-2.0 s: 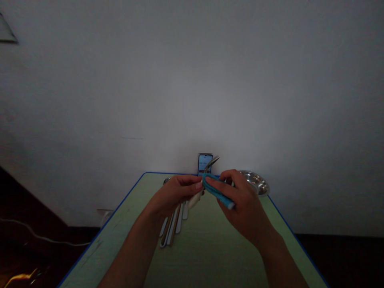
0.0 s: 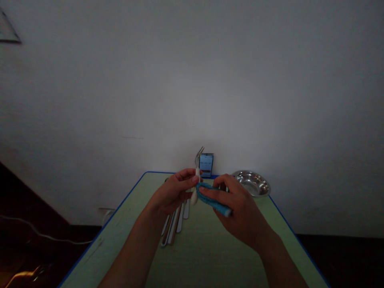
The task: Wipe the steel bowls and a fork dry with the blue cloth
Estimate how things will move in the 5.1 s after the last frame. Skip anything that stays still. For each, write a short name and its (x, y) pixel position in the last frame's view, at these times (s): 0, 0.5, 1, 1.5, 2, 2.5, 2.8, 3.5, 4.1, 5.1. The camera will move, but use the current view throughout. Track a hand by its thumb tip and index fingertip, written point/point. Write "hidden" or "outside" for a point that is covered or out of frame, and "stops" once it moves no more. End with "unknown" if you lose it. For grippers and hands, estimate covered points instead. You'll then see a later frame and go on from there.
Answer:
white-handled fork: (197, 174) (197, 173) (197, 172) (197, 171) (197, 170) (197, 170) (198, 173) (199, 183) stops
blue cloth: (212, 198) (212, 200) (211, 200) (209, 203) (208, 205) (208, 206) (210, 204) (217, 190) stops
left hand: (201, 179)/(199, 175) (200, 177)/(200, 174) (201, 175)/(200, 173) (200, 173)/(199, 172) (200, 172)/(199, 171) (200, 172)/(198, 170) (202, 176)/(200, 173) (205, 188)/(203, 181) (206, 188)/(206, 177) (204, 184)/(205, 177)
right hand: (216, 202)/(199, 190) (215, 203)/(198, 191) (215, 204)/(196, 194) (212, 206)/(195, 197) (211, 208)/(192, 200) (210, 209)/(192, 204) (213, 207)/(194, 197) (219, 193)/(207, 179) stops

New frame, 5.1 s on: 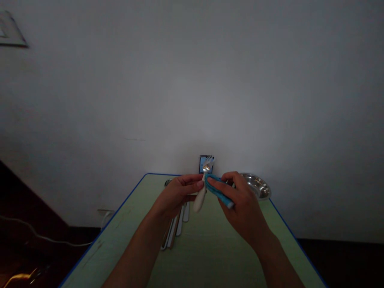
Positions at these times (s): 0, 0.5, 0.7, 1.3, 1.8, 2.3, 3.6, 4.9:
white-handled fork: (203, 183) (201, 178) (199, 176) (199, 175) (199, 176) (200, 175) (199, 170) (204, 176)
blue cloth: (218, 190) (215, 192) (213, 193) (212, 198) (211, 204) (211, 205) (210, 206) (268, 187)
left hand: (206, 184)/(207, 177) (203, 178)/(203, 171) (201, 176)/(202, 170) (201, 176)/(202, 170) (201, 176)/(201, 171) (202, 175)/(203, 170) (202, 170)/(202, 167) (209, 180)/(209, 177)
right hand: (222, 193)/(208, 178) (218, 197)/(203, 183) (218, 197)/(202, 184) (215, 202)/(199, 190) (215, 209)/(198, 197) (215, 209)/(197, 199) (221, 211)/(197, 204) (260, 181)/(254, 170)

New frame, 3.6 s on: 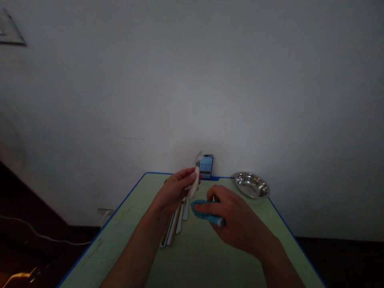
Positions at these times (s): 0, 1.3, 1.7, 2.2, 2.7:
white-handled fork: (196, 175) (202, 181) (217, 187) (240, 197) (250, 200)
blue cloth: (207, 212) (264, 194) (304, 194) (362, 200) outside
left hand: (200, 175)/(199, 171) (206, 184)/(207, 181) (221, 190)/(218, 187) (246, 201)/(242, 200) (257, 202)/(251, 201)
right hand: (217, 217)/(193, 210) (257, 187)/(251, 176) (294, 184)/(293, 172) (348, 186)/(345, 173) outside

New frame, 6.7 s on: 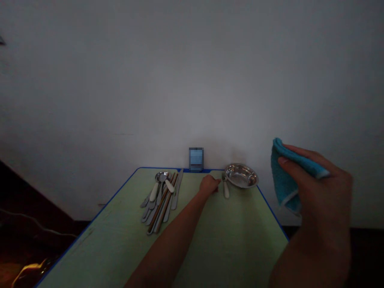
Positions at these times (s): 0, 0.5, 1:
blue cloth: (289, 172) (284, 172) (274, 171)
left hand: (220, 182)/(218, 181) (208, 184)/(206, 183) (195, 180)/(192, 180)
right hand: (282, 159)/(288, 147) (277, 159)/(280, 148) (267, 159)/(267, 148)

